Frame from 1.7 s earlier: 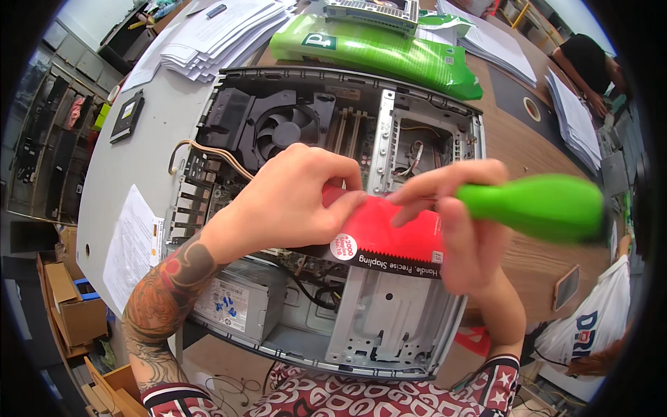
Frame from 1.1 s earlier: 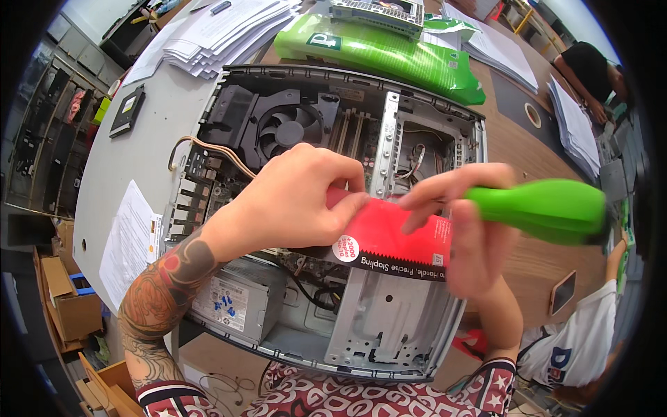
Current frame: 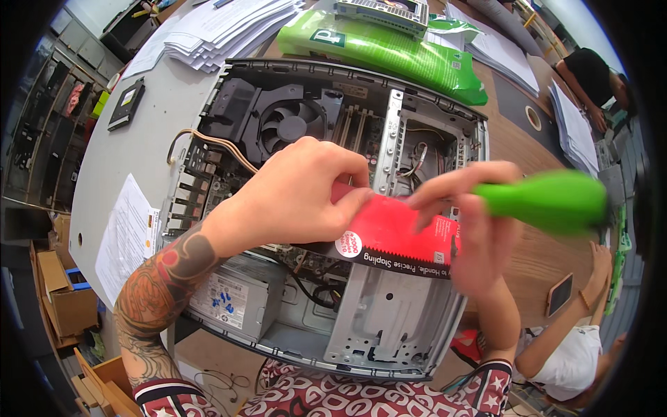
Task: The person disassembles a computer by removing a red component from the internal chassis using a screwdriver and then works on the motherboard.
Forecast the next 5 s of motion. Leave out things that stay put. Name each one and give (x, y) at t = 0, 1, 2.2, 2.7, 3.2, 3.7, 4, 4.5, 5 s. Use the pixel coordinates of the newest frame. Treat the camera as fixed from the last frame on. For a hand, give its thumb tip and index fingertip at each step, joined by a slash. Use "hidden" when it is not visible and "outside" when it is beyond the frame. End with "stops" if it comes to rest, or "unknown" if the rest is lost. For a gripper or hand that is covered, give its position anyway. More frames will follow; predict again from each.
green-handled screwdriver: (519, 201) (519, 201) (537, 227) (519, 191) (505, 186) (500, 186) (495, 185) (531, 205) (506, 199)
right hand: (482, 199)/(464, 183) (466, 206)/(462, 182) (490, 213)/(477, 191) (472, 188)/(459, 180) (451, 192)/(444, 184) (469, 194)/(454, 182) (446, 195)/(446, 180) (461, 187)/(458, 186) (456, 200)/(442, 193)

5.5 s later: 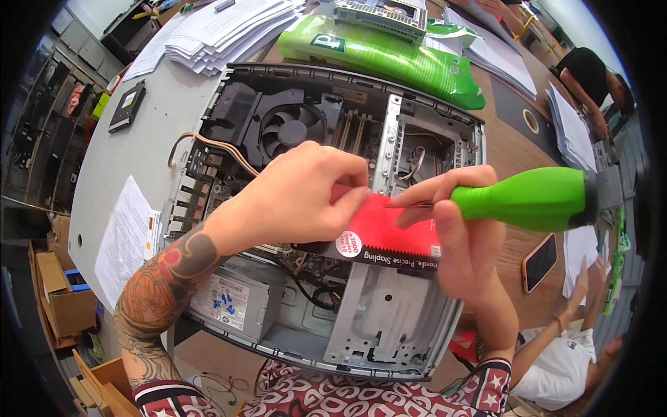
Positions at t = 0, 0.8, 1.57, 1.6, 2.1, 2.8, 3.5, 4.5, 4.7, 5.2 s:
red cardboard packaging card: (387, 232) (390, 232) (391, 233) (390, 234) (388, 233) (388, 233) (387, 230) (391, 231) (390, 231) (388, 217)
green-handled screwdriver: (498, 200) (520, 210) (539, 228) (537, 230) (520, 197) (529, 205) (489, 186) (504, 193) (555, 224) (516, 205)
left hand: (362, 193)/(351, 190) (363, 194)/(352, 191) (363, 195)/(352, 192) (362, 195)/(351, 192) (360, 195)/(351, 192) (358, 195)/(350, 192) (358, 195)/(349, 191) (358, 195)/(350, 192) (361, 192)/(352, 189) (358, 179)/(352, 177)
right hand: (457, 212)/(453, 195) (468, 205)/(459, 183) (477, 201)/(470, 177) (480, 203)/(475, 178) (489, 201)/(473, 186) (474, 197)/(455, 185) (463, 202)/(447, 188) (473, 197)/(455, 186) (536, 217)/(509, 197) (488, 206)/(466, 183)

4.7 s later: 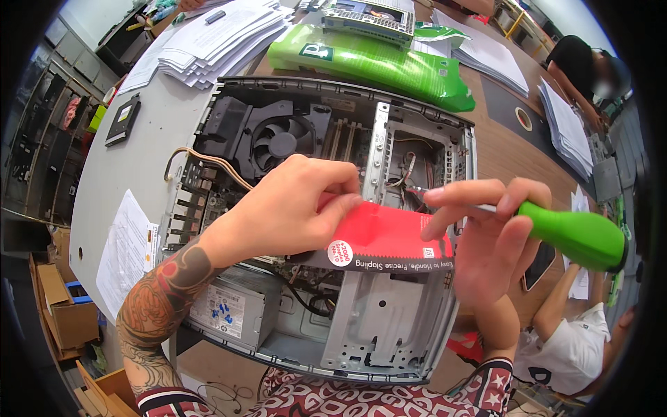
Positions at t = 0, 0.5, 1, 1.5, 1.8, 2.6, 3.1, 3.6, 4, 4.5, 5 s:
green-handled screwdriver: (542, 224) (500, 208) (488, 198) (523, 208) (508, 208) (487, 195) (521, 217) (479, 182) (519, 209) (483, 192) (511, 197)
left hand: (349, 201)/(341, 199) (347, 189)/(340, 187) (349, 192)/(341, 187) (363, 213)/(341, 195) (358, 207)/(341, 196) (360, 204)/(346, 193) (357, 204)/(344, 194) stops
right hand: (521, 218)/(495, 199) (471, 210)/(450, 188) (434, 197)/(427, 203) (483, 194)/(466, 196) (452, 195)/(440, 199) (442, 204)/(433, 189) (459, 195)/(443, 189) (436, 185)/(420, 185) (455, 188)/(448, 192) (426, 194)/(418, 197) (450, 188)/(440, 185)

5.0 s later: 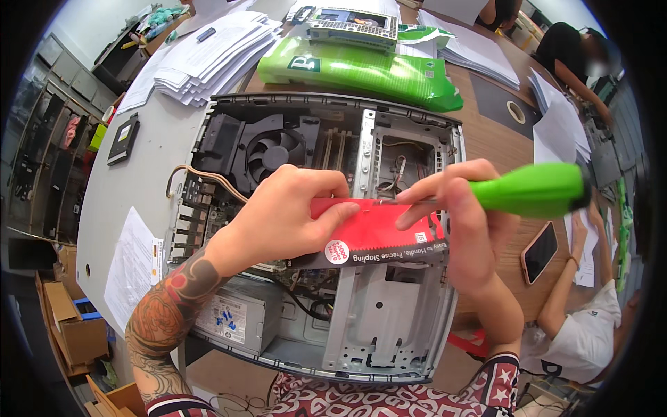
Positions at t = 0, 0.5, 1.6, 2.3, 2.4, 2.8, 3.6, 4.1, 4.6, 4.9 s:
red cardboard packaging card: (371, 231) (373, 232) (356, 202) (359, 231) (359, 231) (356, 233) (352, 238) (279, 154) (132, 186) (139, 180)
green-handled screwdriver: (500, 193) (505, 212) (498, 225) (474, 251) (480, 253) (484, 237) (465, 218) (495, 223) (472, 227) (472, 227)
left hand: (349, 209)/(335, 203) (348, 209)/(334, 204) (333, 180)/(320, 181) (337, 211)/(349, 202) (337, 209)/(350, 200) (331, 212)/(350, 198) (340, 218)/(309, 212) (247, 148)/(235, 152) (115, 189)/(118, 193) (112, 187)/(107, 183)
right hand: (437, 189)/(427, 187) (432, 201)/(417, 203) (486, 204)/(466, 171) (420, 245)/(417, 233) (423, 248)/(420, 236) (424, 225)/(414, 218) (420, 184)/(432, 176) (478, 188)/(452, 182) (412, 198)/(416, 198) (419, 198)/(417, 200)

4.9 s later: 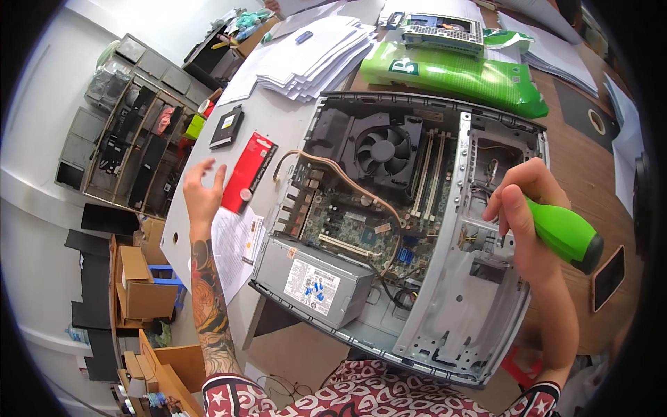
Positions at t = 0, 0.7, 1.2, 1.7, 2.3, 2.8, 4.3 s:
green-handled screwdriver: (547, 223) (553, 195) (553, 198) (557, 200) (555, 202) (550, 205) (542, 208)
left hand: (219, 166)/(213, 162) (414, 178)/(414, 170) (409, 222)/(410, 215) (407, 223)/(410, 220) (402, 224)/(416, 215) (399, 221)/(418, 215) (398, 224)/(422, 215)
right hand: (503, 189)/(503, 195) (514, 164)/(512, 184) (526, 162)/(518, 179) (523, 168)/(517, 182) (513, 173)/(511, 186) (513, 178)/(512, 191) (499, 185)/(499, 194)

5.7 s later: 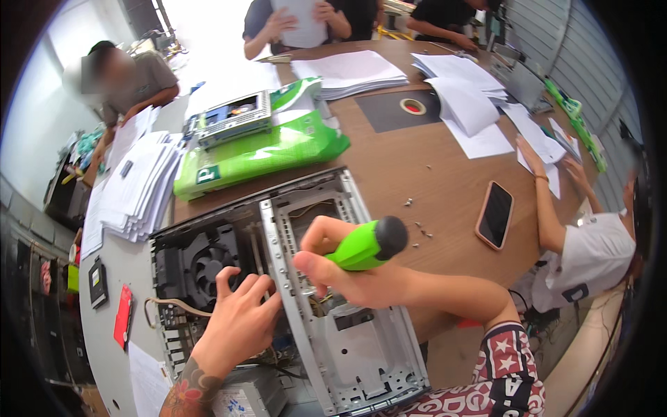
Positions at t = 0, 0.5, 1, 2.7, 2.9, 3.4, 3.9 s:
green-handled screwdriver: (352, 252) (361, 251) (363, 252) (368, 259) stops
left hand: (266, 315)/(279, 299) (272, 315)/(281, 306) (283, 311)/(270, 304) (266, 317)/(269, 304) (264, 320)/(270, 306) (262, 320)/(271, 305) (268, 313)/(266, 308)
right hand: (292, 263)/(306, 267) (306, 260)/(318, 262) (309, 261)/(322, 260) (318, 266)/(328, 263) stops

